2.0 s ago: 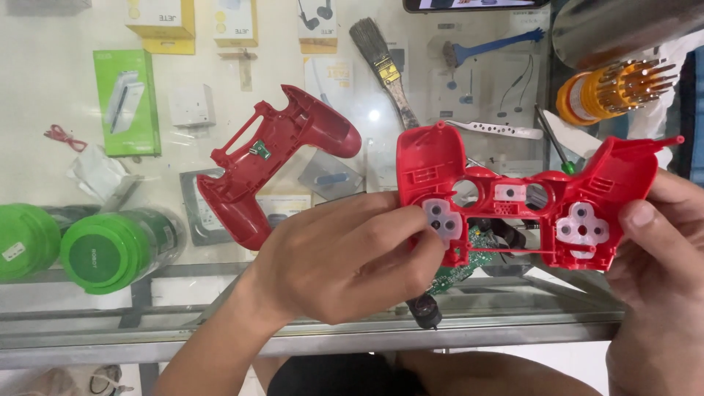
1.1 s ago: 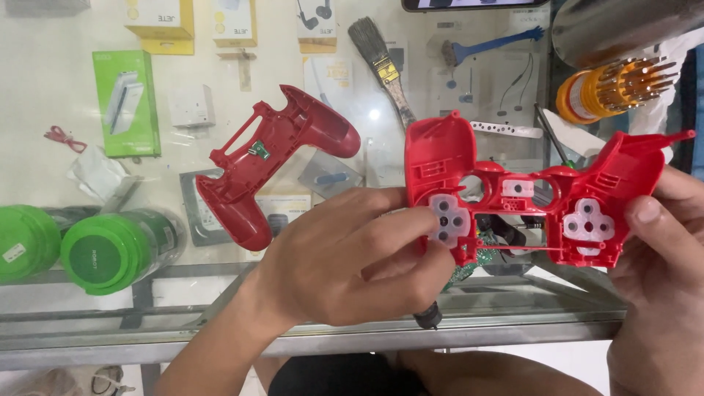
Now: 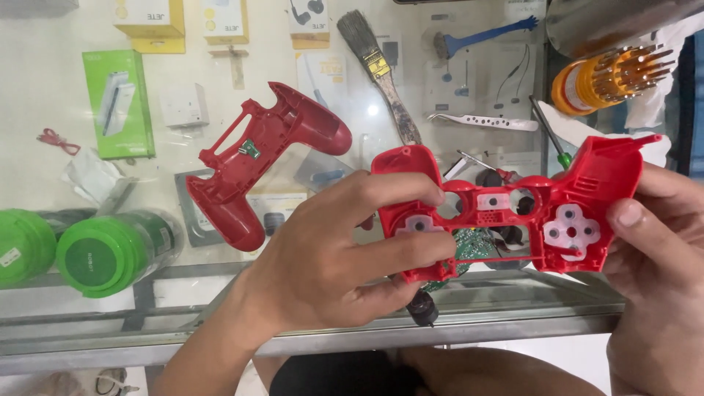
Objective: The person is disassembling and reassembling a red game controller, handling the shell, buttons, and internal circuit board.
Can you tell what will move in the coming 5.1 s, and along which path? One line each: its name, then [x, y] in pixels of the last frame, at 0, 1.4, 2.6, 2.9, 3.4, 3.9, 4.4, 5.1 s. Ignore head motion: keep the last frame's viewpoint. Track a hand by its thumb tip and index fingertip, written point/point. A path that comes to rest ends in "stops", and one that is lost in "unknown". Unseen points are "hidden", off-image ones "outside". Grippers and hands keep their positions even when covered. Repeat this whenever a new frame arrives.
red controller front shell with buttons: [497, 207] [491, 199] [502, 211] [500, 213] [499, 207] [490, 195] [483, 188] [489, 190]
left hand: [414, 245]/[445, 250] [413, 248]/[406, 226] [432, 273]/[417, 255] [433, 272]/[429, 256] [408, 259]/[416, 231] [389, 248]/[407, 212] [387, 241]/[398, 205] [395, 238]/[397, 206]
right hand: [612, 206]/[580, 158] [563, 219]/[555, 189] [548, 221]/[554, 201] [546, 221]/[554, 204] [592, 223]/[577, 200] [601, 224]/[582, 185] [595, 219]/[577, 189] [601, 222]/[587, 195]

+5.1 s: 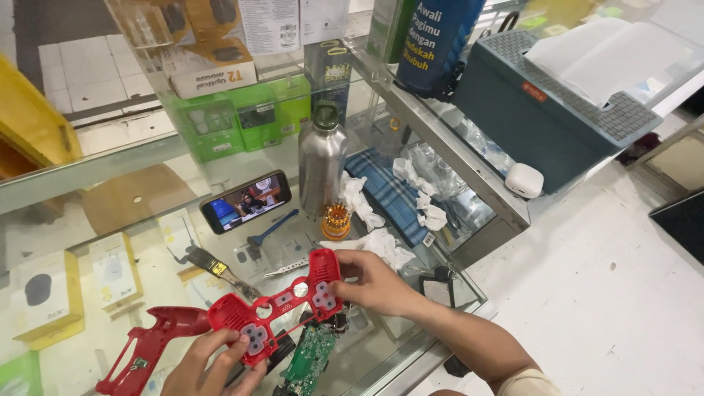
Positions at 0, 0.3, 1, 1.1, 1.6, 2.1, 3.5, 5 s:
left hand: [261, 367]/[244, 342] [262, 356]/[241, 345] [270, 364]/[249, 345] [269, 363]/[249, 345] [264, 366]/[244, 343] [256, 350]/[234, 348] [261, 353]/[241, 352] [264, 363]/[257, 372]
right hand: [327, 288]/[315, 280] [322, 283]/[311, 279] [320, 279]/[314, 277] [320, 279]/[314, 277] [324, 284]/[313, 275] [324, 279]/[311, 271] [317, 295]/[310, 267] [302, 330]/[301, 310]

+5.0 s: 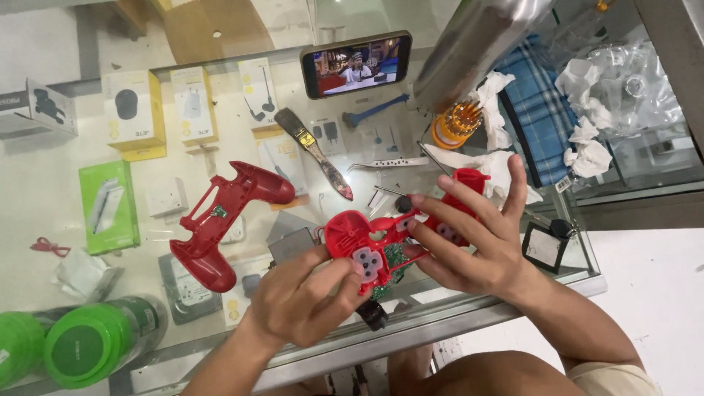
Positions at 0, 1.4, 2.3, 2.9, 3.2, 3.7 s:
red controller front shell with buttons: [403, 227] [384, 216] [374, 219] stops
left hand: [357, 272]/[347, 278] [352, 263]/[322, 236] [322, 217]/[316, 200] [325, 218]/[319, 194] [329, 226]/[319, 196] [330, 227]/[321, 198]
right hand: [406, 251]/[412, 227] [437, 247]/[456, 200] [428, 218]/[423, 175] [431, 213]/[426, 167] [434, 211]/[429, 168] [436, 211]/[431, 170]

